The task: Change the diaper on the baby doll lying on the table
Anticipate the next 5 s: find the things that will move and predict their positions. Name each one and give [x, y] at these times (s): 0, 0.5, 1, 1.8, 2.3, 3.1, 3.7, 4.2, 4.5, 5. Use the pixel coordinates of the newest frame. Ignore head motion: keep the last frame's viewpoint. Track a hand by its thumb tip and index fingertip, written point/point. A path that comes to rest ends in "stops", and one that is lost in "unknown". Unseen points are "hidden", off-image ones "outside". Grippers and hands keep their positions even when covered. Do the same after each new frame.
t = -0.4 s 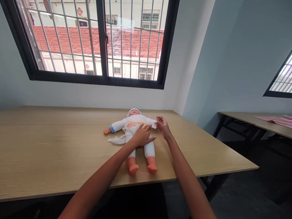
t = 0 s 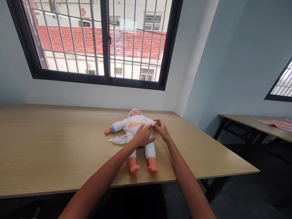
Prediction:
white diaper with orange print: [135, 130] [135, 130] [135, 130] [135, 130] [137, 129] [136, 129] [135, 129] [136, 129] [142, 131] [138, 130]
left hand: [156, 138]/[155, 130] [155, 138]/[154, 135] [156, 139]/[153, 135] [157, 139]/[153, 136] [158, 139]/[156, 140] [157, 138]/[153, 135] [156, 138]/[153, 135] [155, 138]/[155, 139] [141, 124]/[141, 126] [119, 144]/[118, 141]
right hand: [153, 124]/[154, 122] [158, 122]/[160, 120] [155, 122]/[161, 122] [155, 121]/[162, 125] [149, 123]/[155, 126] [160, 115]/[158, 121] [151, 121]/[149, 122] [146, 126]/[145, 126] [145, 126]/[146, 124] [148, 119]/[148, 121]

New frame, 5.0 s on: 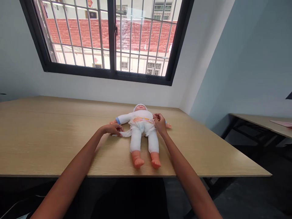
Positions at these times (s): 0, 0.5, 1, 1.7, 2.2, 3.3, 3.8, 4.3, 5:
left hand: [123, 137]/[122, 134] [123, 127]/[123, 128] [122, 123]/[123, 120] [127, 121]/[126, 119] [134, 123]/[133, 120] [137, 128]/[137, 122] stops
right hand: [153, 115]/[153, 117] [122, 130]/[120, 130] [124, 130]/[122, 129] [127, 127]/[129, 122] [138, 117]/[137, 120] [146, 117]/[147, 119] [146, 119]/[147, 119] [153, 113]/[153, 113] [150, 112]/[150, 115]

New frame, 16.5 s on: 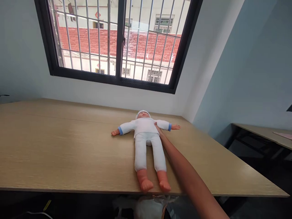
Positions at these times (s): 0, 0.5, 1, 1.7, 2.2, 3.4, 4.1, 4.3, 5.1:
white diaper with orange print: hidden hidden [160, 218] outside [149, 217] [146, 217] outside stops

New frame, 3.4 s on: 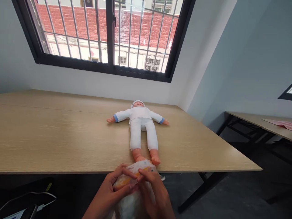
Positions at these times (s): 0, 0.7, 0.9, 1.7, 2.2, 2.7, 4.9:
white diaper with orange print: [135, 190] [133, 194] [132, 195] [133, 195] [133, 196] [133, 197] [147, 202]
left hand: [136, 185]/[136, 180] [138, 187]/[134, 189] [138, 188]/[134, 189] [138, 189]/[134, 193] [141, 190]/[134, 195] [141, 190]/[136, 195] [142, 210]/[144, 185]
right hand: [142, 185]/[139, 174] [144, 186]/[138, 178] [142, 188]/[137, 173] [142, 190]/[141, 168] [144, 191]/[144, 172] [143, 191]/[144, 171] [156, 211]/[153, 206]

